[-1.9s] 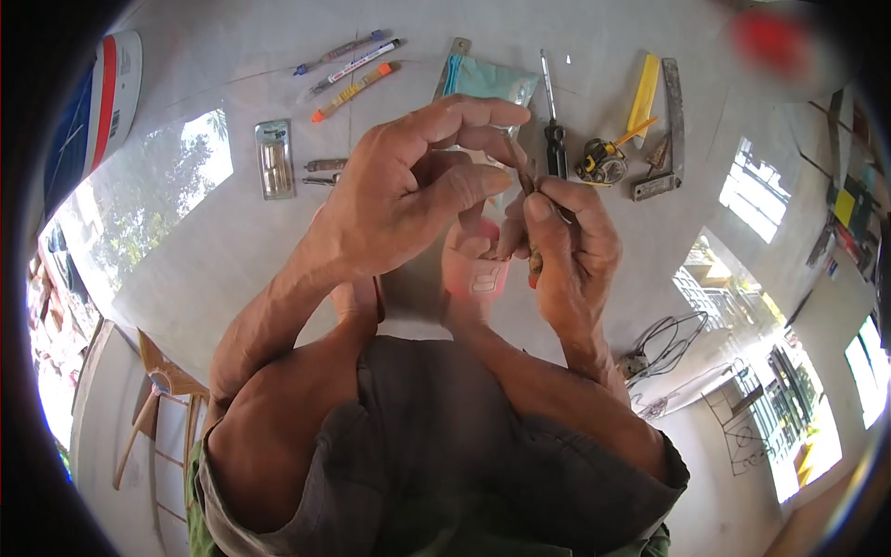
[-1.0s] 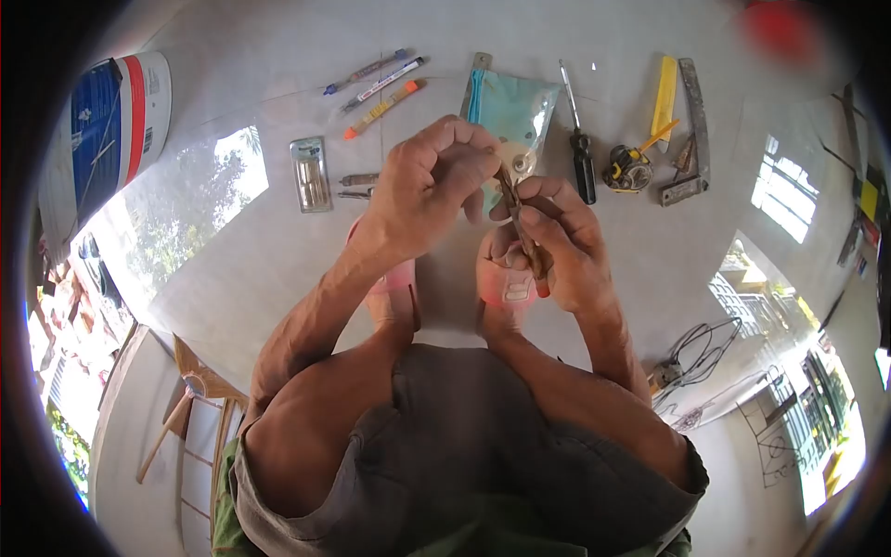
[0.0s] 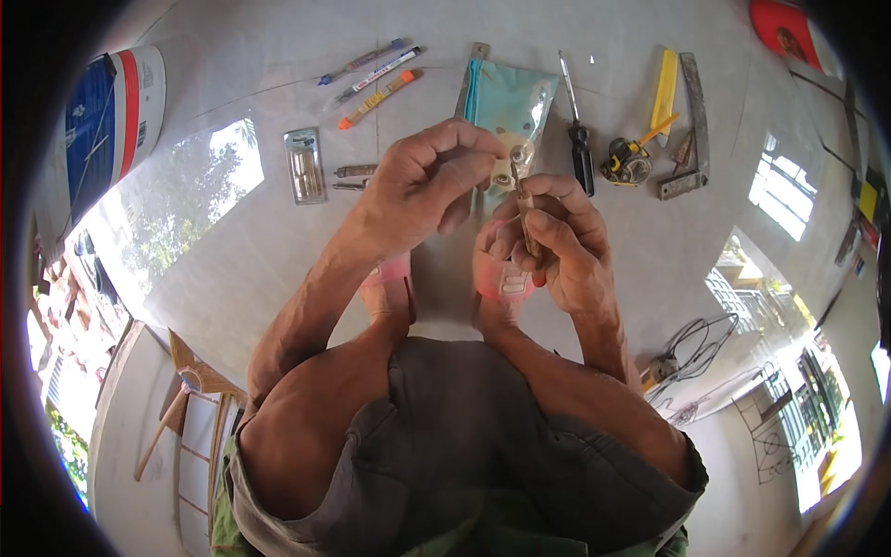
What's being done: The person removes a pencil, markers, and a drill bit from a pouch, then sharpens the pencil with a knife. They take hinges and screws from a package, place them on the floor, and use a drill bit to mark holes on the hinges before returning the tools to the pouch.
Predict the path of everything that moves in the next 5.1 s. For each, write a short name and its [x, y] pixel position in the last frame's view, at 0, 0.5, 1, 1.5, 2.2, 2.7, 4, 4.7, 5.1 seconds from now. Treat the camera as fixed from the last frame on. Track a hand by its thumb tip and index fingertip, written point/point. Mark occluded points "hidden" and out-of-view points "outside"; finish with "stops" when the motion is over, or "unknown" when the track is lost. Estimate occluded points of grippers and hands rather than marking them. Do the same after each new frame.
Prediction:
brownish tube with orange caps: [530, 230] [536, 221] [545, 208] [508, 218] [503, 213] [500, 209] [475, 191] [431, 207] [340, 27]
left hand: [484, 158]/[497, 158] [485, 134]/[490, 140] [477, 148]/[488, 143] [459, 149]/[466, 142] [469, 145]/[471, 137] [453, 155]/[455, 146] [402, 171]/[412, 148] [392, 208]/[403, 192] [306, 39]/[307, 36]
right hand: [537, 213]/[522, 185] [516, 215]/[506, 197] [535, 191]/[520, 222] [508, 206]/[499, 221] [522, 222]/[522, 189] [496, 225]/[492, 195] [471, 209]/[457, 178] [419, 221]/[420, 204] [410, 114]/[409, 97]

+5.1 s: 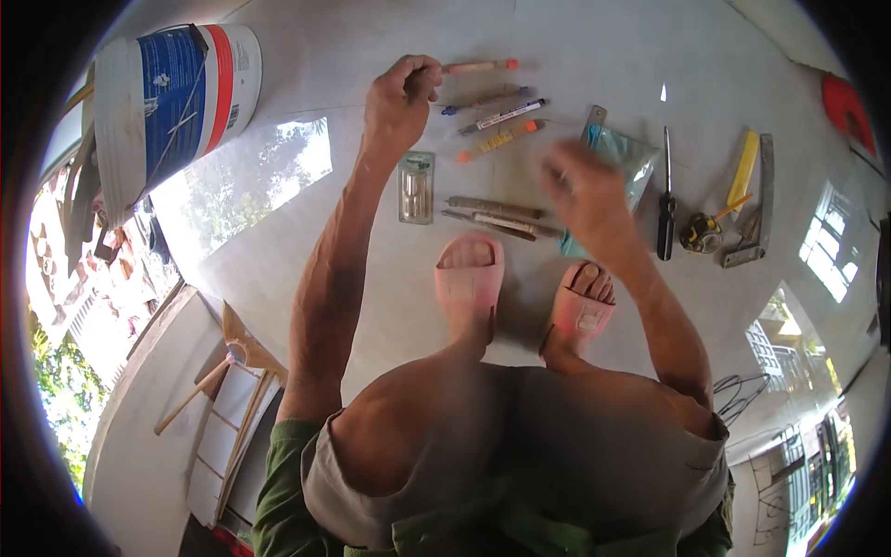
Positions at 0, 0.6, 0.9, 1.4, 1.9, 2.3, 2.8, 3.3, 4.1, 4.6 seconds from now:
brownish tube with orange caps: [476, 65] [480, 83] stops
yellow tube with orange caps: [498, 141] [498, 141] [498, 141] [500, 138] [518, 175] [535, 212] [558, 268] [627, 276] [650, 264] [660, 234]
left hand: [441, 70]/[439, 64] [454, 216]/[459, 198] [458, 188]/[462, 174] [469, 173]/[464, 152] [499, 301]/[498, 288] [493, 310]/[497, 305] [531, 264]/[562, 245] [583, 248]/[599, 237] [552, 211]/[555, 201] [544, 208]/[546, 194]
right hand: [542, 175]/[544, 158] [531, 221]/[524, 208] [544, 196]/[542, 179] [541, 168]/[522, 141] [546, 323]/[529, 286] [567, 356]/[526, 290] [591, 314]/[581, 255] [632, 293]/[637, 268] [675, 254]/[653, 235] [693, 230]/[692, 194]

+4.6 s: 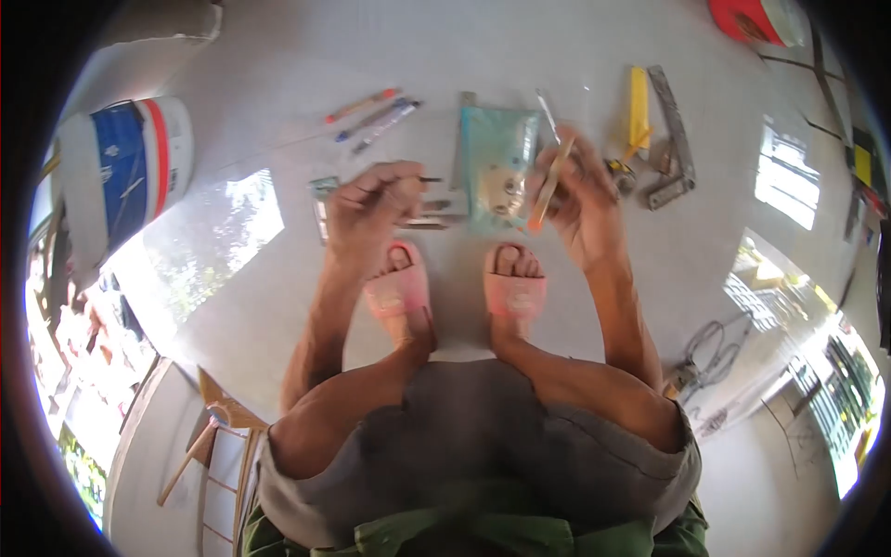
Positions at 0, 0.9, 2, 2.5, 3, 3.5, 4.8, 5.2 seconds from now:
yellow tube with orange caps: [550, 184] [531, 230] [506, 188] [509, 185] hidden hidden [387, 184] [401, 159]
left hand: [409, 185]/[411, 173] [460, 208]/[461, 159] [451, 181]/[455, 168] [438, 196]/[454, 182] [460, 221]/[461, 195] [418, 213]/[419, 192] [344, 176]/[346, 169] [345, 167]/[339, 153]
right hand: [568, 161]/[561, 132] [507, 192]/[501, 193] [485, 201]/[482, 194] [482, 221]/[466, 174] [469, 224]/[472, 180] [444, 223]/[448, 196] [407, 196]/[405, 180] [408, 137]/[397, 113]

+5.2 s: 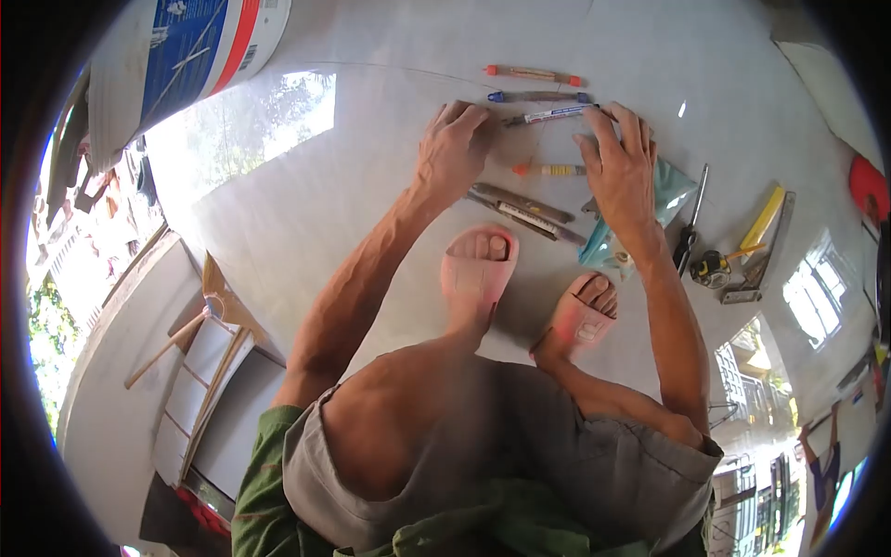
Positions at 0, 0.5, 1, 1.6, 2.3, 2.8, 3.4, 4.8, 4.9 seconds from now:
white marker: [548, 114] [569, 229] [617, 339] [617, 347] [657, 325] [652, 316] [649, 307] hidden hidden
tube with blue caps: [539, 96] [539, 96] [539, 96] [539, 96] [539, 96] [539, 96] [539, 96] [529, 128] [542, 171]
left hand: [489, 134]/[487, 115] [557, 231]/[564, 219] [578, 327]/[575, 314] [588, 353]/[610, 326] [558, 293]/[573, 275] [584, 291]/[595, 272] [576, 284]/[590, 264] [519, 137]/[519, 128] [531, 185]/[530, 176]
right hand: [580, 145]/[584, 116] [625, 274]/[630, 243] [637, 353]/[648, 338] [629, 353]/[636, 332] [656, 333]/[676, 315] [658, 332]/[665, 302] [658, 329]/[663, 295] [569, 154]/[558, 130] [571, 205]/[563, 176]

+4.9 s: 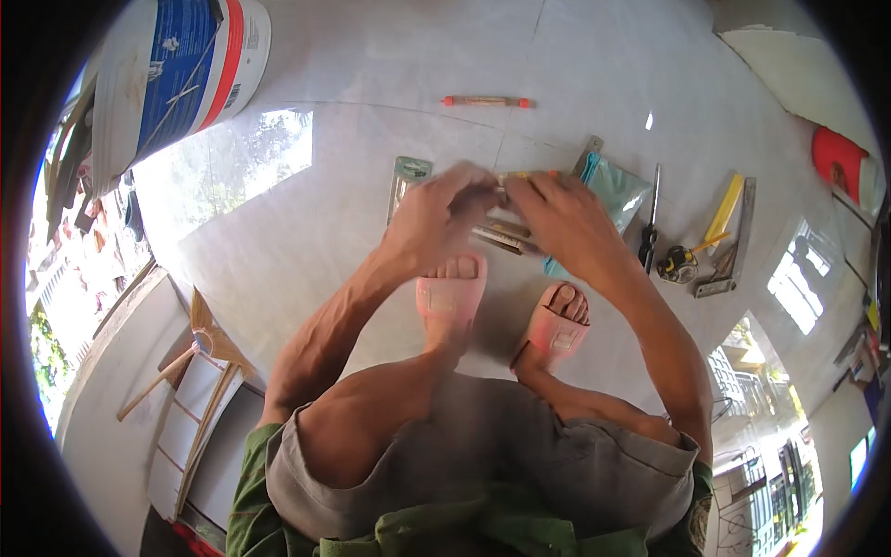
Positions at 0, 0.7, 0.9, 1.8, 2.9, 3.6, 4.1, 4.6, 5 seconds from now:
brownish tube with orange caps: [487, 100] [487, 100] [487, 100] [487, 100] hidden [571, 286] [624, 296] [609, 272] [609, 261]
tube with blue caps: [498, 188] [609, 299] [622, 293] [525, 218] [495, 150] stops
left hand: [486, 200]/[484, 192] [545, 294]/[578, 263] [551, 266]/[565, 260] [511, 231]/[511, 208] [470, 177]/[473, 161] [510, 267]/[540, 253] [577, 266]/[589, 263] [542, 189]/[553, 194] [541, 169]/[550, 178]
right hand: [526, 215]/[515, 190] [631, 319]/[644, 302] [637, 322]/[651, 298] [533, 245]/[535, 219] [529, 196]/[518, 167] [605, 333]/[606, 288] [633, 327]/[641, 300] [620, 297]/[620, 282] [618, 276]/[613, 267]

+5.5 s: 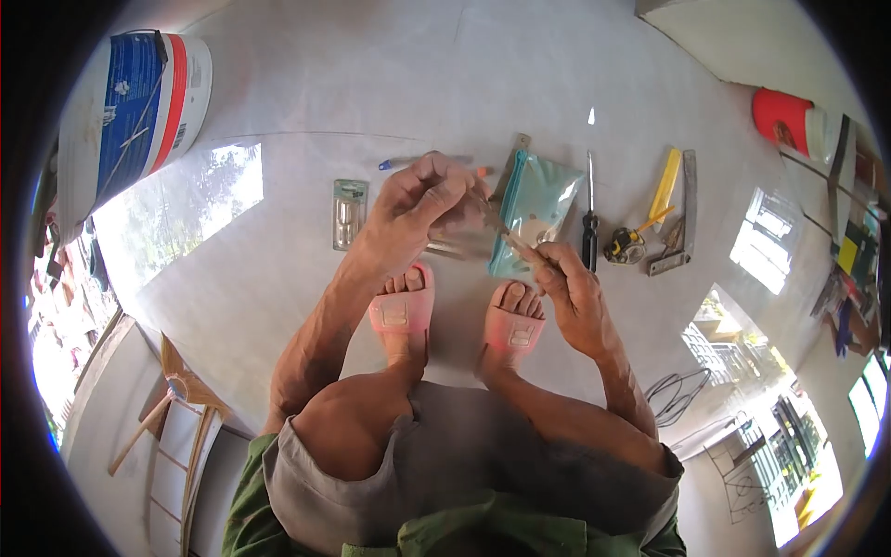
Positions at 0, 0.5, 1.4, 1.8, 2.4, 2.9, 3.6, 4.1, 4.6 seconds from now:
brownish tube with orange caps: [525, 252] [525, 284] [515, 275] [515, 260] [462, 279] [441, 124] [418, 136] stops
tube with blue caps: [415, 160] [415, 160] [415, 160] [415, 160] [415, 160] [415, 160] [411, 168] [507, 227] [578, 269]
left hand: [456, 179]/[467, 184] [453, 232]/[464, 230] [486, 258]/[484, 248] [477, 243]/[480, 228] [442, 285]/[447, 270] [408, 112]/[409, 112] [387, 175]/[384, 159] [476, 227]/[492, 210] [474, 183]/[476, 197]
right hand: [545, 265]/[538, 253] [532, 295]/[514, 278] [520, 290]/[509, 264] [521, 273]/[515, 251] [476, 293]/[470, 275] [455, 131]/[456, 114] [429, 180]/[434, 168] [545, 258]/[526, 216] [588, 289]/[591, 277]

